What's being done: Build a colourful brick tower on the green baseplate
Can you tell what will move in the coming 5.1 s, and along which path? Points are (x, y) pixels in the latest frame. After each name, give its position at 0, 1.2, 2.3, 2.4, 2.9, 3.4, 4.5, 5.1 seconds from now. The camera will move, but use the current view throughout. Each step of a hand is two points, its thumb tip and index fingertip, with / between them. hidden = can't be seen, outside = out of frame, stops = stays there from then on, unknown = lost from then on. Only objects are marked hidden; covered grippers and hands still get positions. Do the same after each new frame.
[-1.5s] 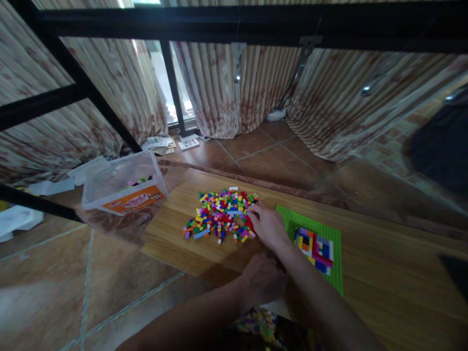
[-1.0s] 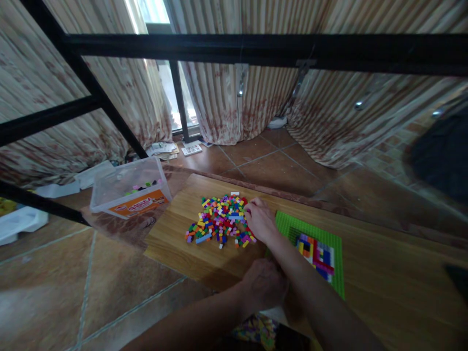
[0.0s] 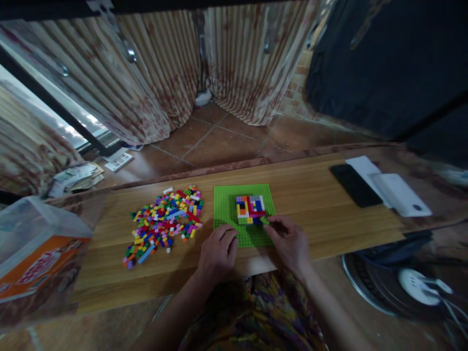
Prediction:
lime green brick: (264, 221) (253, 220) (254, 217) (254, 217) hidden hidden hidden hidden
left hand: (235, 240)/(239, 235) (236, 240)/(240, 235) (236, 240)/(239, 235) (235, 240)/(239, 234) (237, 242)/(240, 237) (217, 244)/(222, 236) (188, 209)/(189, 205) (154, 203)/(160, 197)
right hand: (265, 224)/(267, 221) (262, 226)/(254, 221) (260, 182)/(259, 173) (251, 178)/(249, 169) (235, 189)/(236, 182) (232, 194)/(236, 191) (237, 195)/(237, 199) (238, 196)/(236, 202)

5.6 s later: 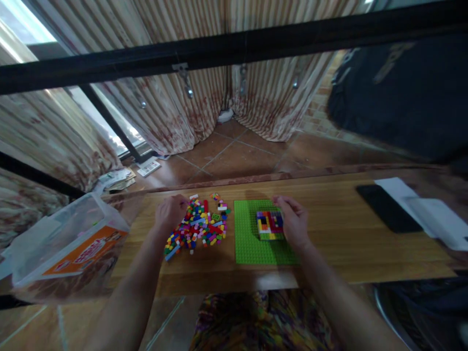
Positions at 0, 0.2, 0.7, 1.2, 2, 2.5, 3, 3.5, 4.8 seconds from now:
purple brick: hidden hidden (276, 255) (274, 254) (288, 235) (294, 241) stops
left hand: (185, 204)/(187, 203) (205, 215)/(208, 212) (280, 255)/(277, 247) (280, 255)/(277, 246) (257, 247)/(259, 242) (256, 246)/(258, 241) (256, 245)/(258, 240) (255, 246)/(258, 240) (204, 242)/(210, 235)
right hand: (281, 199)/(276, 201) (303, 205)/(298, 205) (287, 258)/(280, 255) (277, 262)/(271, 253) (291, 238)/(287, 234) (295, 228)/(290, 228) (285, 227)/(284, 226) (295, 226)/(283, 227) (297, 242)/(292, 236)

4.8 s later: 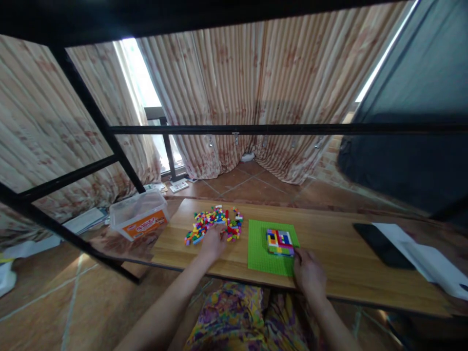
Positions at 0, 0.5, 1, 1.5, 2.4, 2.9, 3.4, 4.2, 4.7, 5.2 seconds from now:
small dark green brick: hidden hidden (239, 222) hidden hidden (275, 226) (279, 228) (278, 229) stops
left hand: (225, 232)/(230, 229) (235, 224)/(238, 220) (242, 224)/(246, 221) (243, 267)/(246, 269) (255, 234)/(259, 233) (273, 224)/(276, 226) (277, 226)/(279, 230) (276, 227)/(280, 230) (276, 228)/(279, 229) (273, 227)/(276, 229)
right hand: (298, 252)/(295, 249) (303, 254)/(301, 252) (303, 254)/(301, 252) (305, 256)/(304, 254) (303, 253)/(300, 251) (303, 252)/(299, 251) (304, 253)/(299, 250) (303, 253)/(300, 251) stops

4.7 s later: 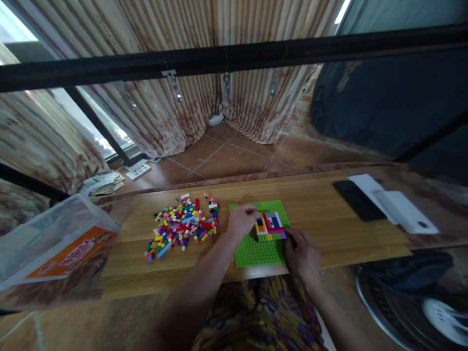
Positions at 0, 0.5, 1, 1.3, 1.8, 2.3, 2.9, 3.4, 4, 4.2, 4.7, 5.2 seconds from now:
green baseplate with colourful brick tower: (261, 232) (261, 232) (261, 237) (265, 240) (256, 225) (252, 225) stops
orange brick: hidden hidden hidden hidden hidden hidden (253, 237) (255, 229) (251, 214) (252, 215) hidden hidden
left hand: (256, 214)/(259, 212) (253, 215)/(256, 214) (247, 245)/(247, 231) (197, 232)/(199, 223) (164, 222)/(170, 215) (175, 222)/(179, 216) (251, 242)/(260, 235) (251, 234)/(254, 225) (249, 226)/(249, 212) (252, 225)/(253, 212) stops
right hand: (287, 236)/(283, 233) (287, 242)/(283, 236) (271, 242)/(266, 220) (270, 242)/(270, 223) (254, 229)/(267, 215) (252, 233)/(259, 218) (258, 241)/(252, 230) (260, 229)/(254, 225) (255, 210)/(249, 210) (257, 211)/(250, 209) (252, 206)/(248, 206) (251, 207)/(246, 206)

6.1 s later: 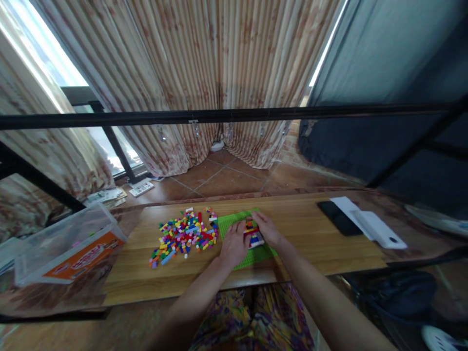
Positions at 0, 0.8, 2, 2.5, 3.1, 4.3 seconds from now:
left hand: (248, 235)/(247, 223) (250, 234)/(251, 221) (205, 223)/(206, 227) (213, 229)/(211, 228) (202, 232)/(202, 227) (201, 231)/(200, 228)
right hand: (252, 214)/(249, 215) (263, 222)/(259, 223) stops

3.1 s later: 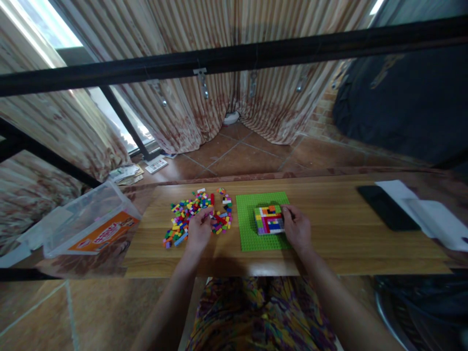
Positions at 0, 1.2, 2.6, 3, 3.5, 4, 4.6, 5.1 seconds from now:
small pale brick: hidden (202, 218) (269, 209) (271, 211) (271, 210) (268, 213) stops
left hand: (215, 216)/(215, 210) (214, 214)/(212, 210) (269, 211)/(271, 210) (269, 211)/(271, 214) (270, 210)/(272, 216) (259, 219)/(263, 209) (199, 219)/(201, 213) (220, 226)/(227, 221)
right hand: (285, 208)/(279, 208) (284, 208)/(279, 208) (285, 207)/(278, 207) (279, 207)/(277, 208) (274, 207)/(275, 208) (284, 208)/(277, 212) (284, 210)/(281, 219) (284, 210)/(279, 214)

